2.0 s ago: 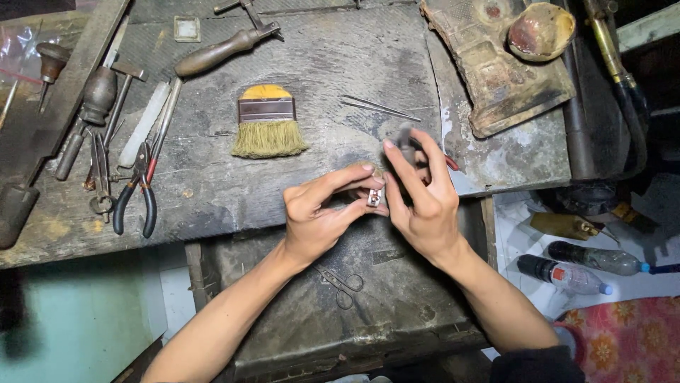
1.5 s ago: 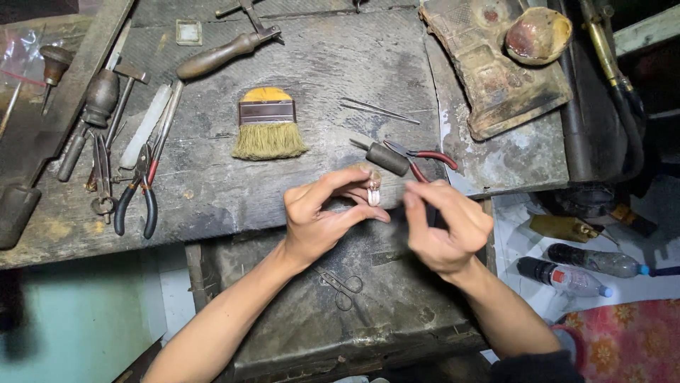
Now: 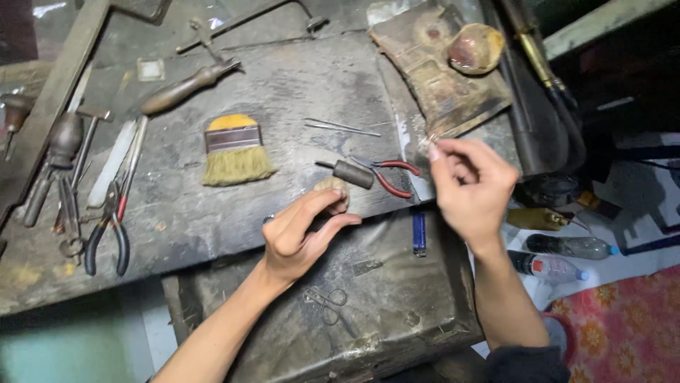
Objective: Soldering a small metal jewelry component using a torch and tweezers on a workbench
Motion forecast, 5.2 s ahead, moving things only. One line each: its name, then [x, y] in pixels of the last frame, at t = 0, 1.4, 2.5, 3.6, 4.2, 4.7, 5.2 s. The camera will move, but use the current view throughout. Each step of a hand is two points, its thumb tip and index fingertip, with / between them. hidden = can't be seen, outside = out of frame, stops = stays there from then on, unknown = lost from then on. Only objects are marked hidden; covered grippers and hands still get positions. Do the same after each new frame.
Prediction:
silver ring: [428, 143] [447, 107] stops
small metal scissors: [325, 302] [325, 302] [325, 302] [325, 302] [325, 302] [325, 302] [317, 278]
left hand: [353, 213]/[341, 194] [356, 212]/[347, 195] [376, 323]/[389, 320] [183, 281]/[171, 276] [163, 246]/[154, 228] [208, 266]/[209, 263] [231, 238]/[233, 230]
right hand: [432, 150]/[435, 144] [440, 116]/[456, 100] [368, 323]/[342, 283] [381, 275]/[381, 271] [373, 281]/[372, 278] [337, 296]/[340, 288] [324, 294]/[312, 276]

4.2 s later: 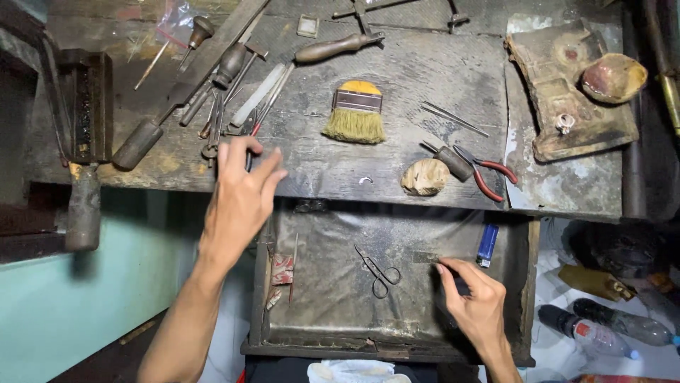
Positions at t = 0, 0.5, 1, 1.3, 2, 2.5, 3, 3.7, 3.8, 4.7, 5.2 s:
small metal scissors: [376, 272] [376, 272] [395, 246] [390, 205] [385, 206] [385, 207] [380, 211] [368, 233] [365, 252] [367, 270] [367, 270]
steel tweezers: [455, 118] [455, 118] [455, 118] [455, 118] [455, 118] [455, 118] [455, 118] [455, 118] [455, 118] [463, 103] [378, 200]
left hand: [284, 173]/[282, 156] [317, 200]/[321, 198] [348, 181]/[348, 177] [358, 183]/[358, 175] [367, 188]/[365, 179] [368, 188]/[365, 174] [361, 191]/[370, 182] [310, 173]/[319, 168] [300, 165]/[311, 160] [348, 258]/[366, 246] [325, 221]/[330, 207]
right hand: [441, 268]/[440, 264] [400, 272]/[403, 265] [397, 262]/[391, 242] [388, 218]/[390, 203] [372, 216]/[389, 211] [372, 216]/[396, 223] [364, 221]/[389, 229] [357, 250]/[380, 242] [360, 269]/[375, 251] [473, 118]/[478, 117] [384, 210]/[382, 208]

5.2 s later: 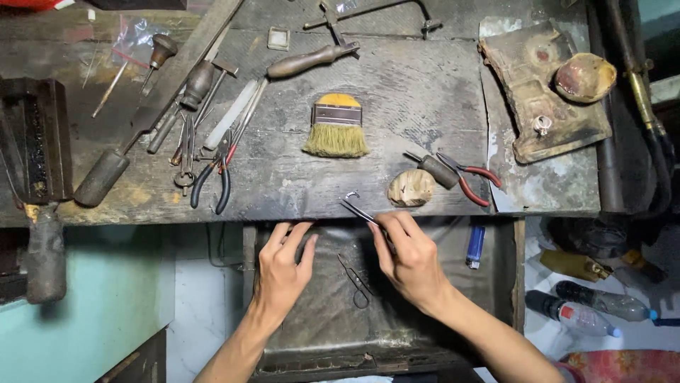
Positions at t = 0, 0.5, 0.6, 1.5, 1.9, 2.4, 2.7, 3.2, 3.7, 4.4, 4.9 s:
steel tweezers: [363, 214] [362, 212] [363, 212] [564, 171] [580, 143] [581, 137] [581, 138] [540, 176] [523, 173] [521, 173] [538, 177]
right hand: [370, 225]/[368, 224] [371, 220]/[369, 221] [370, 219]/[368, 220] [570, 176]/[566, 177] [599, 146]/[594, 152] [597, 138]/[593, 144] [598, 138]/[594, 144] [543, 176]/[546, 172] [529, 175]/[529, 174] [529, 177]/[530, 177] [542, 176]/[542, 175]

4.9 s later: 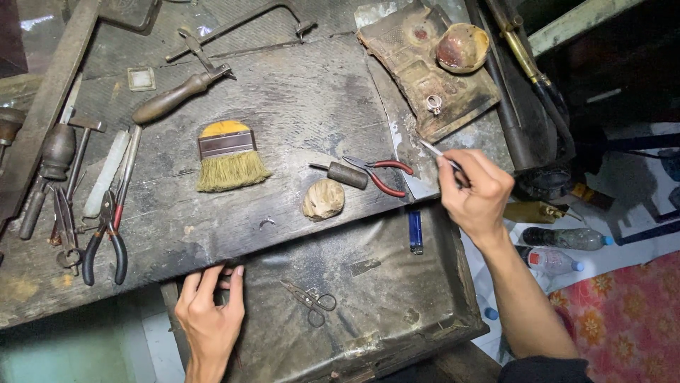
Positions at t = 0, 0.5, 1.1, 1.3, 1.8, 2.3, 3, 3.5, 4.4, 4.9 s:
steel tweezers: [443, 157] [464, 129] [463, 130] [464, 130] [391, 181] [318, 126] stops
brass gas torch: [521, 51] [521, 51] [521, 51] [521, 51] [521, 51] [521, 51] [601, 117] outside [529, 192] [535, 212]
left hand: [236, 269]/[228, 263] [235, 270]/[228, 264] [235, 270]/[228, 264] [236, 270]/[228, 264] [236, 270]/[228, 263] [245, 277]/[239, 265] [450, 294]/[465, 270] [539, 279]/[536, 277] [503, 223]/[522, 228] [509, 244]/[530, 225]
right hand: [443, 157]/[443, 157] [473, 132]/[472, 136] [470, 132]/[468, 135] [470, 133]/[468, 135] [392, 184]/[397, 177] [510, 101]/[521, 106] [585, 136]/[590, 155] outside/[656, 231] [493, 278]/[491, 274] [432, 298]/[438, 301]

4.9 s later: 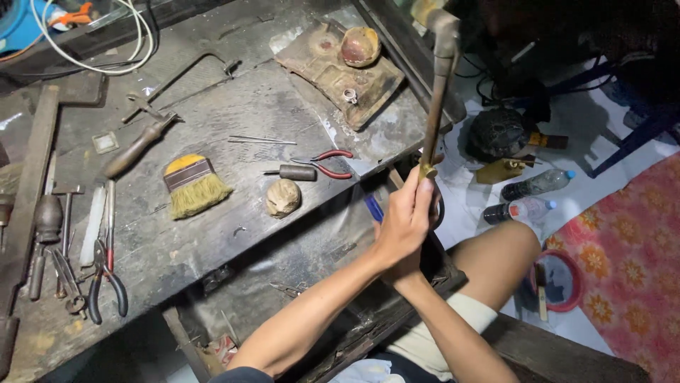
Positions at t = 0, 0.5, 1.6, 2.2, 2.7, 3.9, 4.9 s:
brass gas torch: [429, 149] [419, 159] [422, 171] [411, 171] [402, 169] [407, 157] [415, 156]
blue lighter: [374, 209] [474, 200] [392, 104] [434, 179] [385, 226] stops
left hand: [426, 182]/[439, 163] [431, 203]/[413, 179] [439, 220]/[430, 197] [436, 219]/[421, 197] [431, 215]/[414, 193] [377, 245]/[384, 210] [314, 240]/[329, 234]
right hand: [404, 258]/[410, 259] [480, 206]/[483, 187] [380, 99]/[379, 92] [420, 189]/[415, 179] [426, 183]/[415, 175] [438, 189]/[440, 180] [440, 185]/[444, 179]

